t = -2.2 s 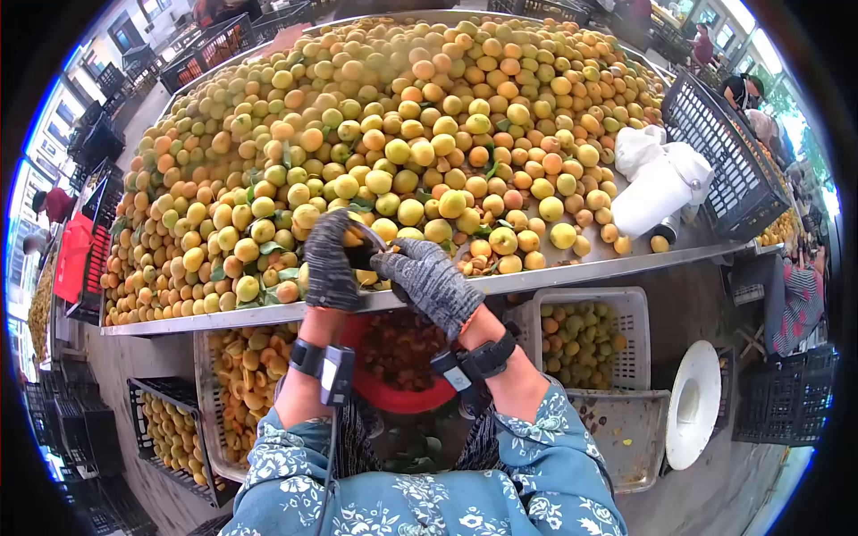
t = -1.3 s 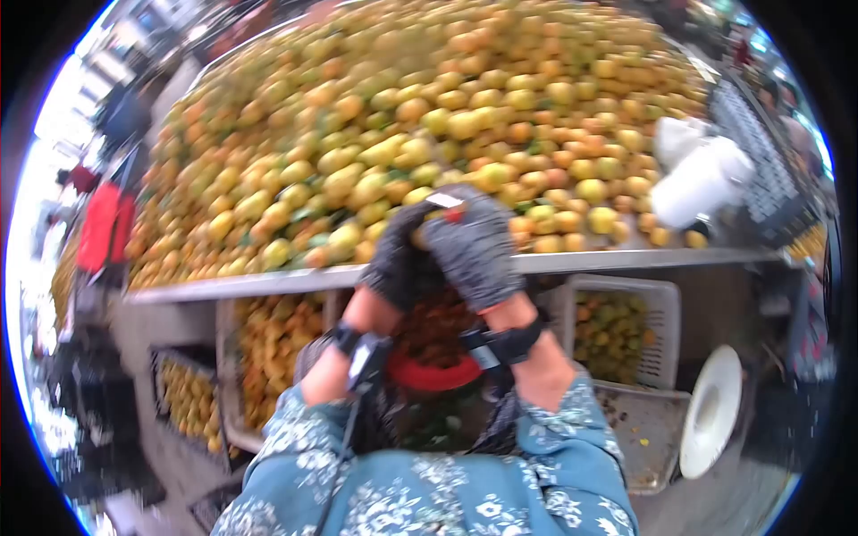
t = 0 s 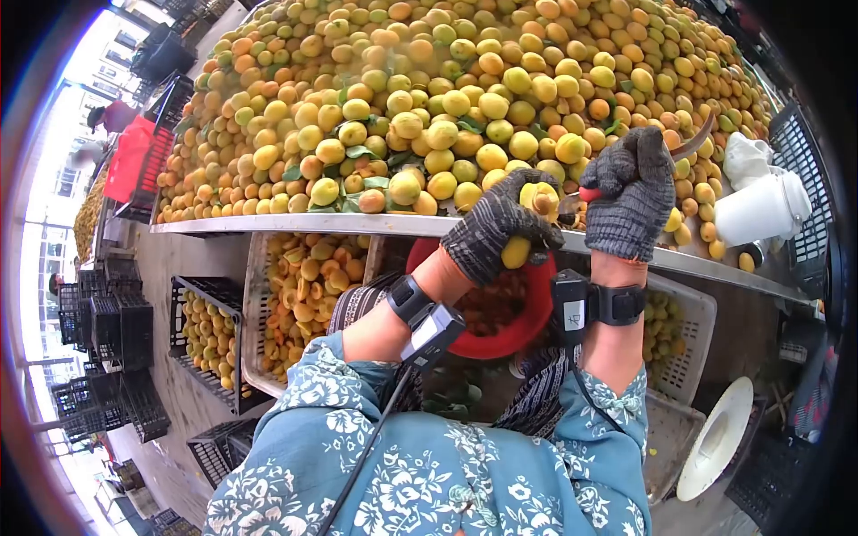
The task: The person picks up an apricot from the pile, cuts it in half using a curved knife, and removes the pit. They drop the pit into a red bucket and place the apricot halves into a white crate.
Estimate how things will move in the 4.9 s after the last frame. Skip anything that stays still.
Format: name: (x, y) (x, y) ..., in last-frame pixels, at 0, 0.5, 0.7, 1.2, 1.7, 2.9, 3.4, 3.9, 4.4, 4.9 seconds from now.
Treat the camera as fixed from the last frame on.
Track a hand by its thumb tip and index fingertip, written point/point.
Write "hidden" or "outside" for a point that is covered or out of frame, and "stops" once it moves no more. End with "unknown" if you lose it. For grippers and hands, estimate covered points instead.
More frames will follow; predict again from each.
curved knife with red handle: (669, 157) (669, 153) (657, 147) (641, 149) (653, 144) (581, 167) (569, 157) (563, 157) (548, 155) (500, 169)
yellow-orange apricot: (539, 202) (545, 205) (544, 207) (550, 220) (536, 199) (346, 164) (242, 232) hidden hidden hidden
yellow apricot: (404, 188) (404, 188) (404, 188) (404, 188) (404, 188) (404, 188) (404, 188) (402, 177) (417, 137) (450, 135)
left hand: (546, 242)/(560, 204) (573, 240)/(568, 197) (567, 244)/(566, 207) (564, 246)/(560, 202) (563, 222)/(540, 180) (330, 124)/(355, 133) (264, 223)/(249, 210) (418, 195)/(397, 162) (436, 160)/(425, 104) (462, 153)/(456, 118)
right hand: (652, 131)/(639, 157) (646, 127)/(632, 151) (632, 131)/(621, 146) (616, 131)/(605, 151) (619, 126)/(612, 150) (553, 203)/(549, 186) (541, 169)/(543, 161) (530, 173)/(535, 161) (524, 168)/(527, 161) (490, 180)/(485, 182)

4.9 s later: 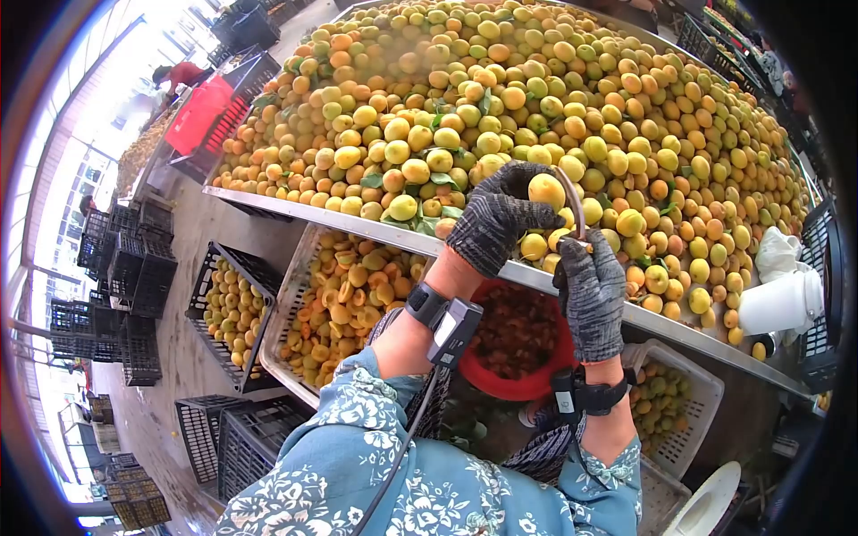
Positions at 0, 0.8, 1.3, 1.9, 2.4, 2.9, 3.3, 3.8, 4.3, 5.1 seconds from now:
curved knife with red handle: (579, 233) (567, 232) (564, 236) (573, 228) (573, 226) (575, 233) (580, 224) (574, 232) (565, 234) (633, 221)
yellow apricot: (546, 193) (548, 199) (543, 193) (558, 206) (552, 199) (564, 213) (569, 215) (561, 205) (560, 216) (571, 228)
left hand: (553, 211)/(552, 178) (558, 207)/(556, 186) (548, 192)/(557, 193) (562, 209)/(570, 201) (543, 193)/(552, 184) (562, 206)/(569, 198) (578, 212)/(580, 208) (549, 201)/(558, 178) (550, 209)/(563, 192) (563, 198)/(578, 214)
right hand: (571, 241)/(563, 241) (554, 243)/(564, 233) (548, 241)/(555, 232) (555, 249)/(552, 229) (565, 235)/(559, 231) (563, 241)/(569, 233) (569, 239)/(578, 231) (555, 247)/(563, 233) (550, 240)/(560, 230) (599, 236)/(605, 227)

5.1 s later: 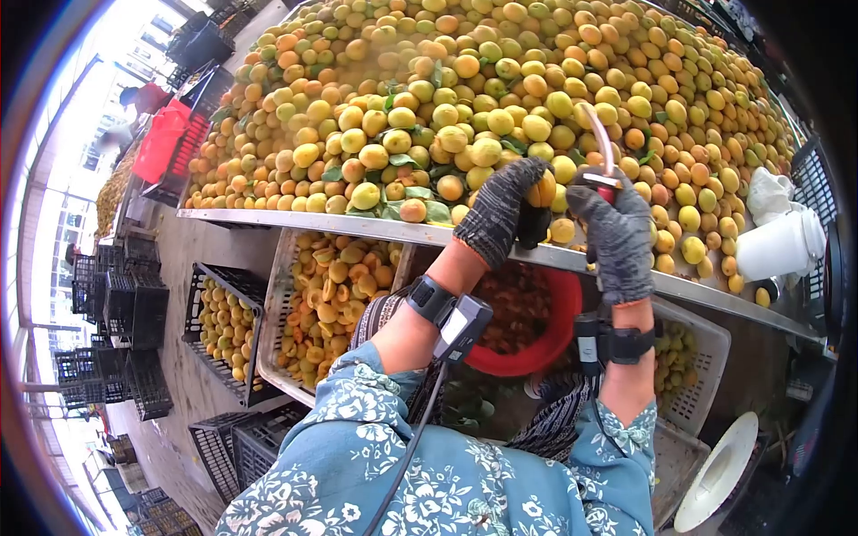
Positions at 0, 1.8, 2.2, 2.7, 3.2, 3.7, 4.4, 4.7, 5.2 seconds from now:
curved knife with red handle: (606, 172) (650, 178) (594, 185) (689, 186) (700, 193) (687, 194) (663, 168) (653, 163) (620, 162)
yellow apricot: (539, 189) (572, 231) (549, 200) (567, 221) (580, 233) (580, 237) (574, 242) (572, 244) (570, 252)
left hand: (525, 159)/(545, 173) (566, 219)/(571, 205) (537, 171)/(558, 180) (573, 213)/(580, 219) (594, 270)/(601, 239) (577, 285)/(598, 266) (583, 280)/(597, 251) (577, 279)/(593, 253) (558, 294)/(577, 289)
right hand: (569, 193)/(576, 183) (617, 183)/(615, 185) (558, 203)/(566, 192) (661, 170)/(648, 175) (672, 170)/(659, 162) (639, 170)/(640, 166) (631, 159)/(623, 171) (612, 160)/(606, 164) (582, 175)/(580, 167)

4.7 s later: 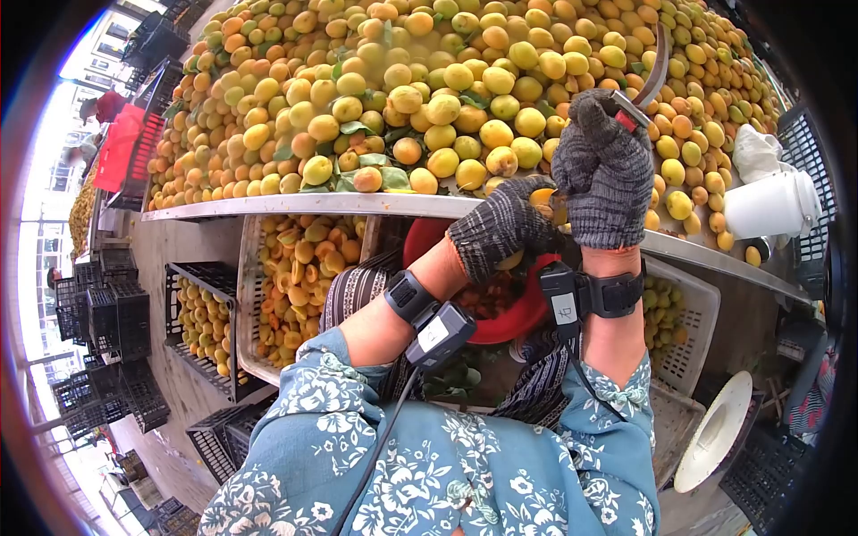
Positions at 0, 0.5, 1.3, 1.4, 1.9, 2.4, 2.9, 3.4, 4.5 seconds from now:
curved knife with red handle: (634, 107) (594, 106) (621, 120) (626, 121) (574, 139) (504, 161) (586, 125) (569, 127) (508, 197)
yellow apricot: (544, 202) (543, 211) (553, 216) (551, 213) (521, 173) (482, 174) (493, 164) hidden hidden
left hand: (553, 240)/(569, 212) (532, 258)/(554, 252) (570, 248)/(574, 191) (568, 252)/(571, 195) (516, 143)/(538, 173) (478, 123)/(492, 133) (497, 135)/(519, 135) (528, 155)/(538, 156) (260, 258)/(269, 266)
right hand: (584, 105)/(578, 110) (550, 123)/(547, 115) (591, 120)/(575, 131) (599, 118)/(584, 130) (536, 158)/(535, 132) (499, 169)/(494, 142) (541, 129)/(537, 123) (535, 142)/(528, 132) (498, 242)/(492, 224)

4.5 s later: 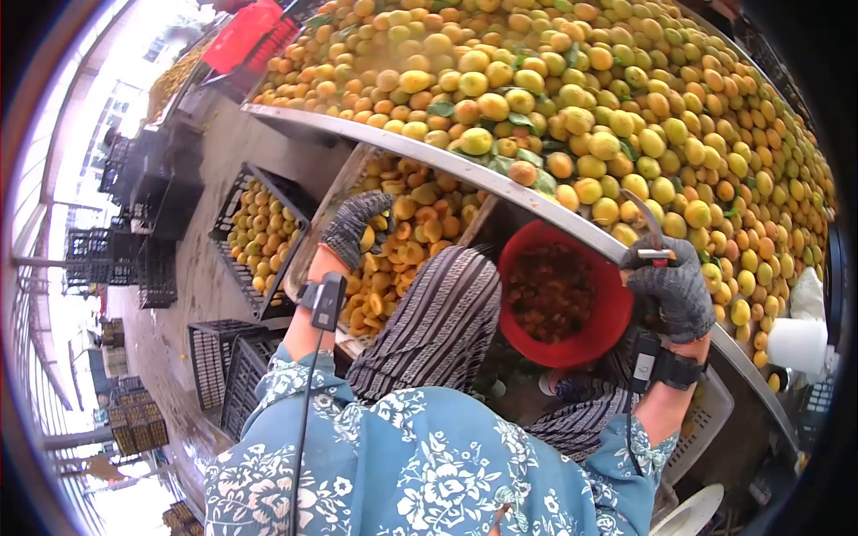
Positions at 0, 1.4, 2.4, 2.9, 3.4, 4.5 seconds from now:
curved knife with red handle: (656, 249) (680, 203) (656, 206) (652, 180) (639, 189) (649, 168)
yellow-green apricot: hidden (596, 131) (645, 176) (646, 175) (640, 174) (647, 171)
left hand: (388, 194)/(390, 206) (601, 165)/(608, 117) (652, 173)/(660, 163) (656, 166)/(660, 164) (636, 162)/(645, 154) (655, 163)/(657, 160)
right hand: (635, 280)/(633, 263) (676, 206)/(661, 203) (641, 214)/(645, 194) (646, 203)/(638, 194) (641, 197)/(631, 183) (645, 202)/(639, 195)

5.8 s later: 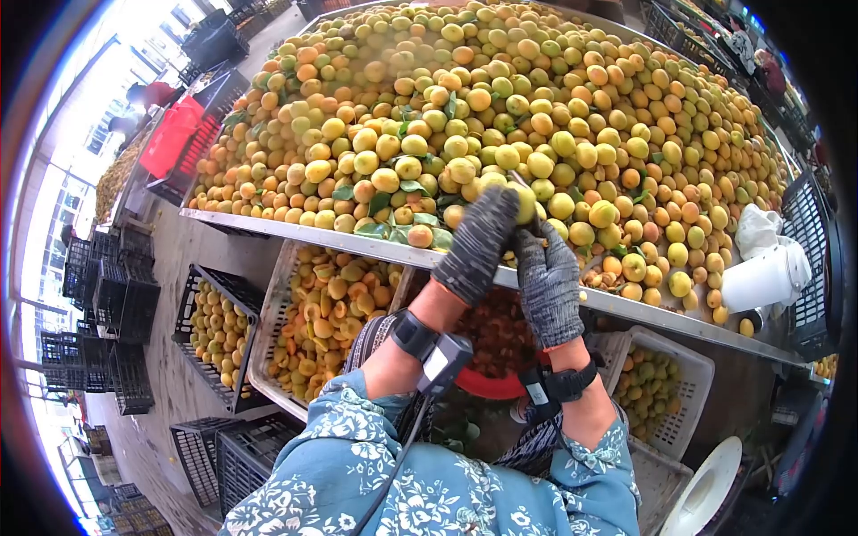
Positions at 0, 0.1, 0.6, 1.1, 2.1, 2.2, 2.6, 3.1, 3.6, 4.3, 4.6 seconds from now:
curved knife with red handle: (534, 212) (540, 211) (536, 222) (530, 231) (535, 228) (528, 234) (531, 231) (526, 229) (515, 226) (522, 235) (530, 234)
yellow-green apricot: (519, 204) (524, 205) (518, 209) (501, 195) (515, 205) (498, 202) (501, 197) (505, 206) (500, 206) (512, 221) (515, 219)
left hand: (512, 203)/(522, 192) (524, 203)/(535, 198) (524, 205)/(530, 198) (486, 188)/(500, 182) (501, 197)/(515, 192) (506, 205)/(510, 189) (493, 191)/(509, 186) (495, 190)/(514, 192) (495, 220)/(510, 195) (503, 205)/(515, 207) (503, 199)/(516, 193)
right hand: (522, 235)/(522, 227) (528, 233)/(531, 221) (529, 239)/(531, 231) (520, 244)/(523, 237) (524, 241)/(537, 222) (517, 249)/(528, 237) (515, 243)/(521, 229) (511, 238)/(527, 216) (501, 237)/(510, 215) (508, 245)/(509, 230) (518, 245)/(533, 234)

